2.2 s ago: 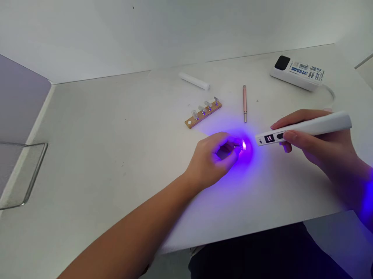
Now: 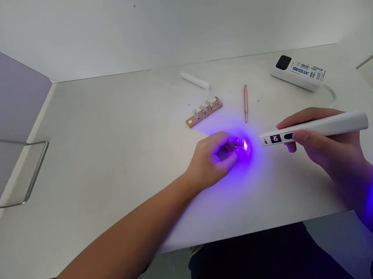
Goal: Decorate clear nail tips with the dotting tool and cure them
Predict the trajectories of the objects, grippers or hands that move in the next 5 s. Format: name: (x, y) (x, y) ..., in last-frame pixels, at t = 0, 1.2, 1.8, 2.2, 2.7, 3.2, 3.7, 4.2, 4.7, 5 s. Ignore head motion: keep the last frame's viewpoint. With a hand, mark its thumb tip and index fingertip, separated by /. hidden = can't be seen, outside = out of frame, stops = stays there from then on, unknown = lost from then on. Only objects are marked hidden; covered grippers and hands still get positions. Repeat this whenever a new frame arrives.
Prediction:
white UV curing pen: (314, 129) (315, 130) (315, 130) (315, 130) (314, 129) (314, 130) (313, 131) (312, 134) (299, 120) (289, 115)
right hand: (288, 135)/(281, 131) (288, 136)/(282, 132) (288, 136)/(280, 132) (288, 138)/(280, 133) (291, 134)/(281, 131) (291, 136)/(280, 133) (288, 135)/(281, 131) (284, 144)/(279, 133) (276, 131)/(276, 116) (276, 122)/(275, 112)

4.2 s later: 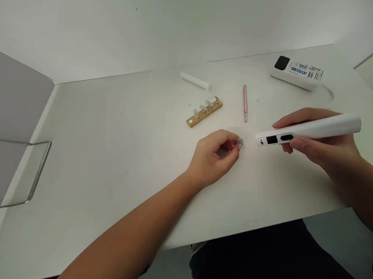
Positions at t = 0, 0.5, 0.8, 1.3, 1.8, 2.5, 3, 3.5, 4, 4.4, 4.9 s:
white UV curing pen: (308, 130) (295, 118) (286, 114) (277, 113) stops
clear nail tip on metal stand: (240, 143) (240, 144) (241, 144) (243, 143) (243, 140) (181, 107) (175, 109) (157, 100) (178, 103) (177, 104) (191, 110)
wooden holder strip with nail tips: (205, 113) (205, 113) (205, 113) (205, 113) (205, 113) (205, 113) (202, 116) (199, 115) (219, 114) (220, 117) (223, 117)
clear nail tip on metal stand: (217, 100) (217, 100) (217, 100) (217, 100) (217, 100) (217, 100) (217, 109) (216, 115) (243, 116) (246, 115) (247, 114)
left hand: (235, 147)/(240, 147) (234, 147)/(238, 148) (235, 147)/(238, 148) (238, 145)/(236, 147) (237, 140)/(233, 140) (184, 112)/(182, 112) (181, 113)/(179, 112) (169, 104)/(167, 103) (188, 108)/(185, 107) (190, 110)/(188, 110) (196, 113)/(194, 112)
right hand: (283, 142)/(277, 131) (275, 129)/(274, 115) (274, 121)/(274, 111) (270, 119)/(270, 119) (264, 133)/(259, 126) (221, 117)/(220, 102) (211, 112)/(212, 102) (214, 121)/(211, 89) (236, 127)/(244, 86) (237, 130)/(241, 83) (238, 127)/(242, 81)

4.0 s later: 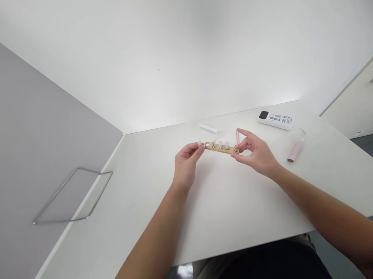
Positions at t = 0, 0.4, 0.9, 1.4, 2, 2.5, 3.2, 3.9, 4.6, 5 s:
clear nail tip on metal stand: (200, 144) (201, 145) (206, 147) (206, 145) (208, 151) (209, 151) (203, 148) (205, 154) stops
wooden holder strip with nail tips: (221, 148) (222, 150) (223, 150) (223, 147) (222, 149) (222, 149) (214, 148) (215, 151) stops
clear nail tip on metal stand: (235, 148) (236, 147) (237, 147) (238, 144) (238, 142) (238, 142) (243, 138) (236, 144) (227, 156) (223, 156)
left hand: (204, 146)/(202, 145) (205, 147)/(203, 147) (208, 148)/(207, 148) (210, 153)/(206, 145) (217, 158)/(210, 152) (217, 157)/(211, 152) (209, 155)/(204, 151) (209, 155)/(198, 141) (228, 162)/(227, 160) (225, 160)/(221, 161)
right hand: (232, 155)/(236, 131) (232, 157)/(234, 130) (233, 155)/(234, 129) (234, 154)/(239, 136) (235, 148)/(235, 143) (235, 145)/(236, 142) (239, 143)/(243, 139) (232, 151)/(235, 147) (228, 159)/(228, 161) (238, 145)/(236, 147)

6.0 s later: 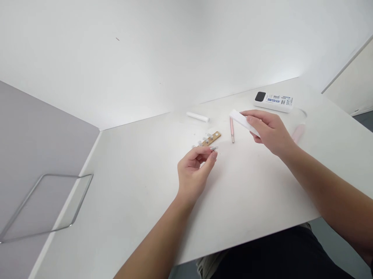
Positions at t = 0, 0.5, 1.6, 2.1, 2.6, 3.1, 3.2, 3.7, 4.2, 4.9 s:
white UV curing pen: (246, 123) (251, 115) (253, 123) (251, 129) (250, 132) (250, 134) stops
clear nail tip on metal stand: (213, 149) (212, 149) (216, 149) (221, 151) stops
left hand: (217, 154)/(213, 153) (215, 153)/(212, 152) (218, 154)/(215, 153) (222, 157)/(220, 154) stops
right hand: (244, 120)/(239, 119) (248, 114)/(249, 111) (239, 126)/(236, 127) (234, 133)/(241, 140) (236, 126)/(238, 138) stops

